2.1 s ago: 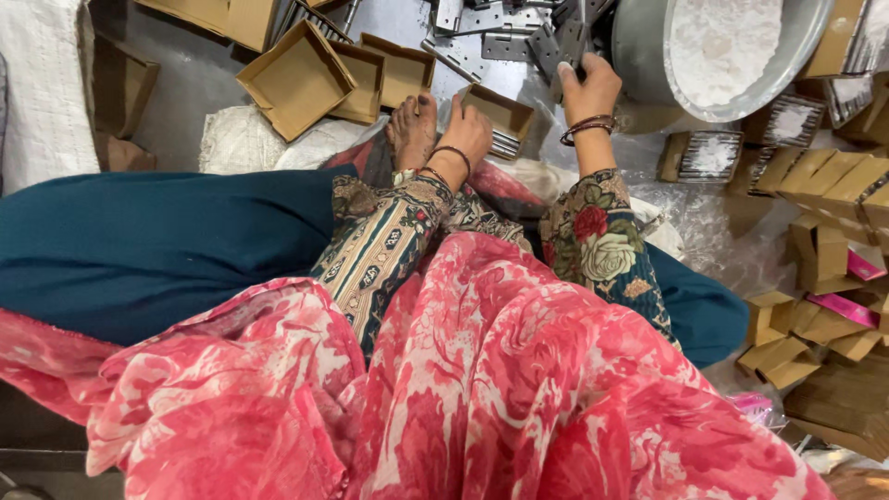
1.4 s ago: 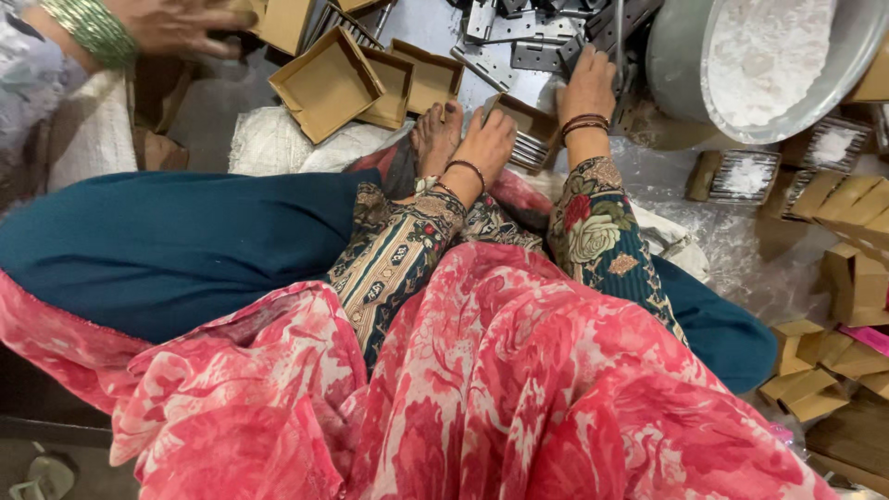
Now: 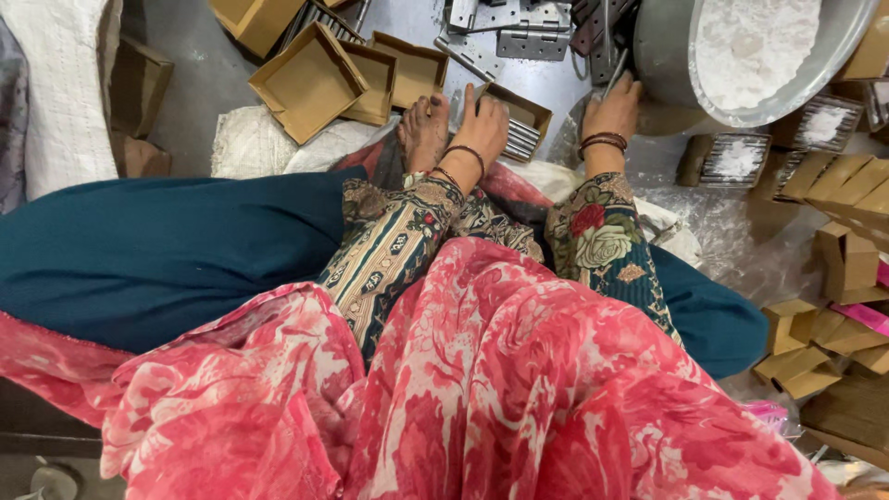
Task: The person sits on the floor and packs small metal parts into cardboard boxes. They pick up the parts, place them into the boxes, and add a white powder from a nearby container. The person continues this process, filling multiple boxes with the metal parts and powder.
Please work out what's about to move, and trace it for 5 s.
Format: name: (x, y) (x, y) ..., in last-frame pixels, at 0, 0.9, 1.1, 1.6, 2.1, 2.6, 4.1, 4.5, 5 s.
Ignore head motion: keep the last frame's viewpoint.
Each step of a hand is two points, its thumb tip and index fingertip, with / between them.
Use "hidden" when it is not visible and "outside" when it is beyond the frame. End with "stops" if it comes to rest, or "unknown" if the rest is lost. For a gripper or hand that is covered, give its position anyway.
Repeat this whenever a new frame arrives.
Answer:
steel hinge: (611, 75) (509, 102) hidden hidden hidden hidden hidden hidden hidden
steel hinge: (532, 44) (532, 44) (532, 44) (546, 68) (584, 107) (532, 102) (505, 90) (501, 91) (516, 95)
left hand: (493, 127)/(495, 107) (493, 124)/(502, 101) (492, 128)/(506, 97) (491, 135)/(511, 100) (487, 125)/(504, 90) (491, 121)/(503, 102) (494, 127)/(507, 112) (493, 133)/(510, 109) (489, 131)/(505, 101)
right hand: (597, 102)/(623, 76) (521, 114)/(518, 110) (539, 84)/(530, 79) (555, 96)/(566, 79) (596, 113)/(586, 99) (535, 120)/(535, 106) (528, 99)/(517, 83) (528, 92)/(519, 75) (525, 138)/(528, 119)

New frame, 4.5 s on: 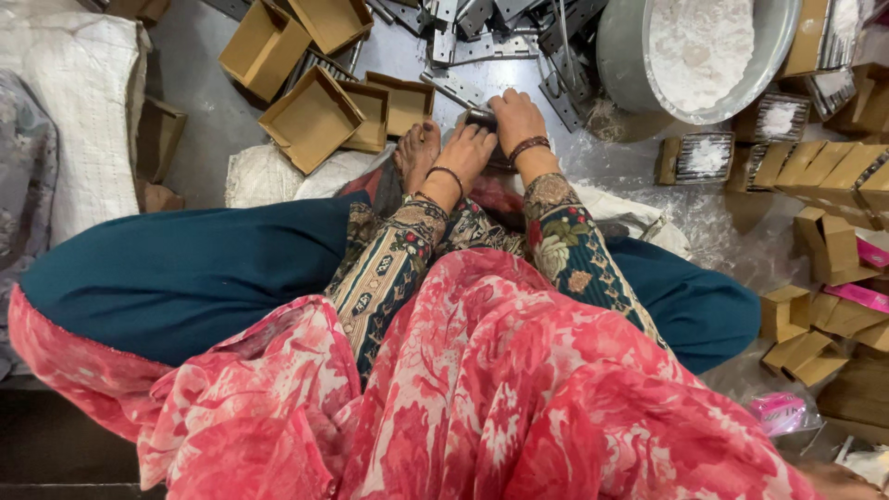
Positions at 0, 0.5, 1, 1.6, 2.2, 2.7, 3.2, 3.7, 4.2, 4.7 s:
steel hinge: (560, 104) (560, 104) (560, 104) (560, 104) (566, 109) (566, 130) (499, 122) hidden hidden hidden
left hand: (479, 158)/(492, 135) (474, 156)/(487, 128) (471, 148)/(483, 116) (478, 137)/(485, 129) (480, 150)/(487, 131) (477, 145)/(485, 128) (463, 137)/(480, 112) (467, 123)/(468, 117) (478, 130)/(473, 114) (475, 126)/(470, 110)
right hand: (506, 118)/(497, 104) (508, 161)/(509, 142) (516, 140)/(514, 131) (514, 140)/(516, 134) (549, 112)/(562, 101) (560, 142)/(577, 134) (519, 139)/(516, 134) (516, 137)/(525, 125) (526, 137)/(531, 132) (528, 136)/(529, 133)

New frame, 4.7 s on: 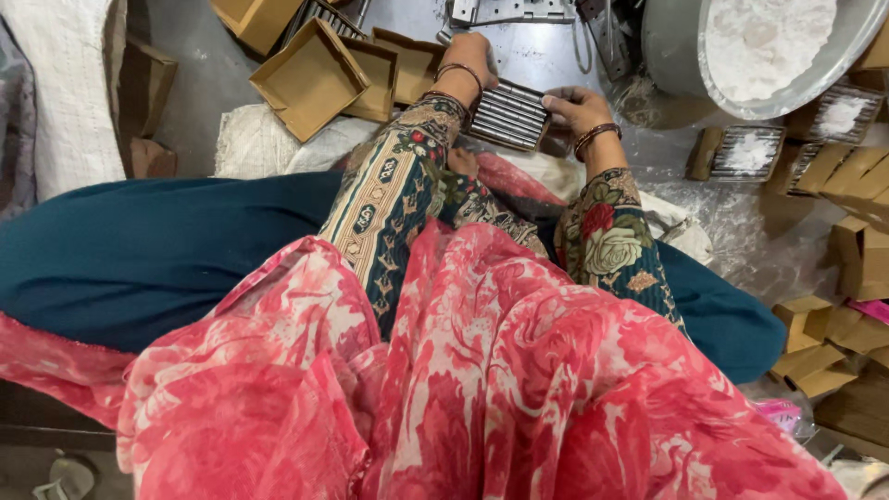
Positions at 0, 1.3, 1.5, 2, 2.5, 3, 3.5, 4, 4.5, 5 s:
steel hinge: hidden hidden hidden hidden hidden hidden hidden (532, 57) (564, 117) (574, 96)
left hand: (489, 93)/(485, 75) (463, 104)/(488, 72) (464, 105)/(489, 73) (463, 106)/(488, 75) (461, 106)/(485, 74) (484, 113)/(495, 96) (495, 120)/(510, 87) (495, 119)/(504, 88) (504, 97)/(507, 88) (504, 76)/(515, 59)
right hand: (544, 105)/(545, 103) (538, 116)/(545, 98) (536, 126)/(543, 97) (536, 127)/(540, 108) (530, 135)/(535, 114) (548, 115)/(550, 99) (534, 47)/(525, 2) (545, 85)/(556, 48) (561, 145)/(584, 119) (572, 123)/(580, 112)

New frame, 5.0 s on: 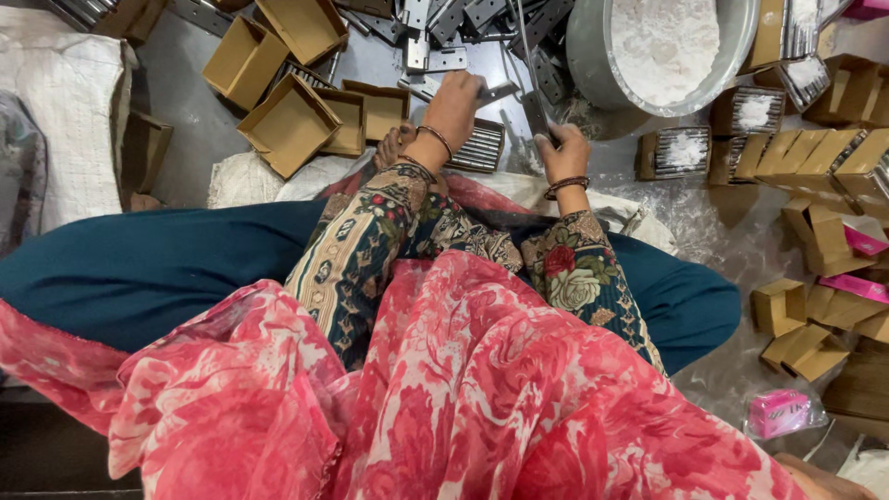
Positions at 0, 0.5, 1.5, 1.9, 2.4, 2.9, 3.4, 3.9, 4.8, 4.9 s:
steel hinge: (536, 117) (470, 122) hidden hidden hidden hidden hidden hidden hidden hidden
steel hinge: (493, 93) (438, 53) (463, 81) (523, 139) (503, 124) (475, 123) (457, 121) hidden hidden hidden
left hand: (469, 104)/(477, 88) (434, 68)/(423, 56) (456, 94)/(450, 80) (475, 113)/(480, 103) (459, 120)/(462, 116) (454, 121)/(456, 121) (445, 122)/(452, 112) (462, 136)/(456, 125) (453, 132)/(461, 109) (454, 126)/(457, 104)
right hand: (537, 140)/(544, 130) (498, 131)/(490, 121) (456, 155)/(480, 105) (513, 123)/(509, 111) (504, 133)/(503, 113) (499, 138)/(487, 123) (466, 138)/(457, 104) (445, 167)/(469, 102) (629, 58)/(624, 39) (650, 40)/(649, 18)

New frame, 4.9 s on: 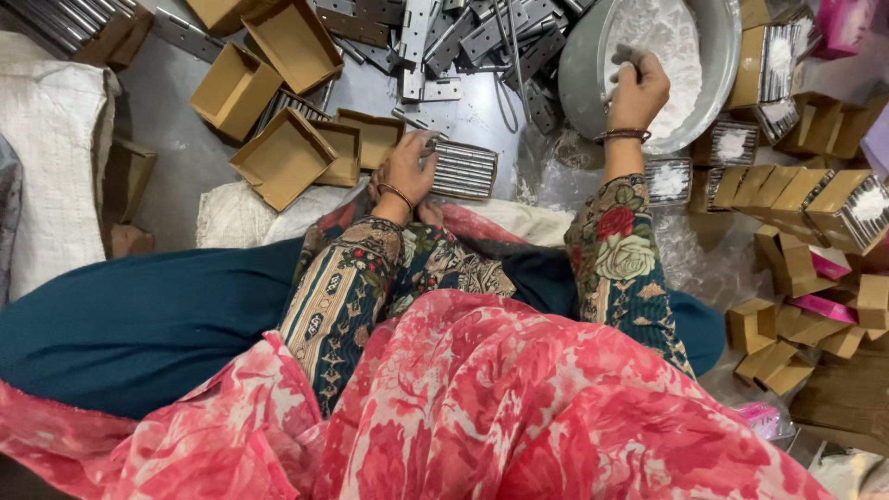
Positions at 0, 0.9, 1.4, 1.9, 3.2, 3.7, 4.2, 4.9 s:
cardboard box packed with hinges: (463, 169) (464, 168) (450, 172) (448, 172) (628, 192) (713, 191) (707, 176) (701, 174)
left hand: (434, 157)/(436, 135) (432, 161)/(438, 143) (425, 158)/(432, 140) (419, 153)/(426, 136) (417, 139)/(425, 117) (406, 161)/(416, 141) (411, 153)/(419, 133) (406, 145)/(415, 126)
right hand: (619, 67)/(617, 46) (615, 93)/(611, 77) (635, 102)/(643, 95) (476, 156)/(474, 150) (605, 180)/(601, 146) (650, 216)/(647, 200) (643, 176)/(689, 170) (632, 182)/(659, 166)

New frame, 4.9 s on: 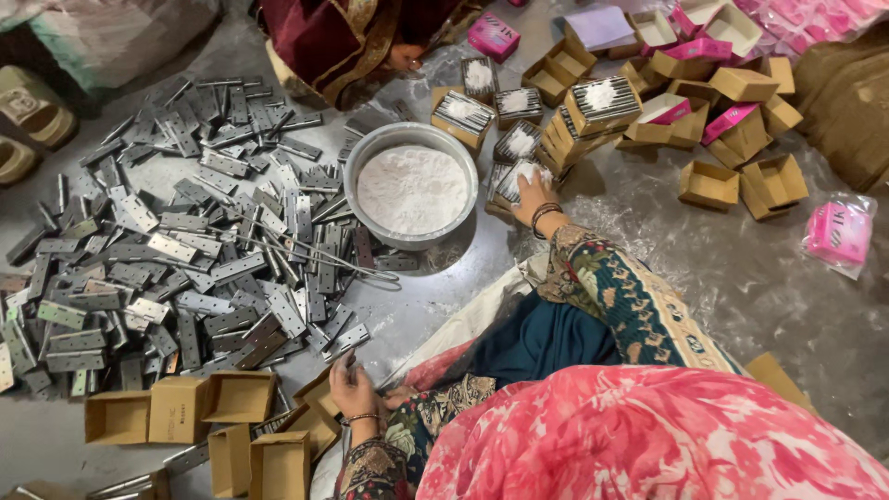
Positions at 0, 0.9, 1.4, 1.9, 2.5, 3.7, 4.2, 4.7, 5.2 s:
empty open cardboard box: (320, 394) (339, 370) (341, 376) (341, 373) (337, 374) (341, 380) (340, 375) (338, 320) (406, 315)
long looped metal rod: (306, 251) (321, 238) (298, 222) (298, 184) (330, 249) (214, 308) (201, 314) stops
bunch of steel hinges: hidden hidden hidden hidden hidden hidden (352, 241) (411, 267) (449, 268)
left hand: (354, 367)/(347, 352) (343, 372)/(327, 363) (332, 369)/(323, 358) (335, 371)/(325, 359) (325, 367)/(320, 362) (318, 365)/(316, 358) (335, 352)/(331, 348) (366, 322)/(366, 315) (426, 330)/(423, 313)
right hand: (513, 210)/(516, 181) (386, 278)/(370, 250) (361, 250)/(346, 235) (345, 228)/(338, 216) (407, 308)/(387, 284) (276, 336)/(256, 310) (357, 279)/(338, 247) (420, 303)/(402, 273) (457, 250)/(452, 244)

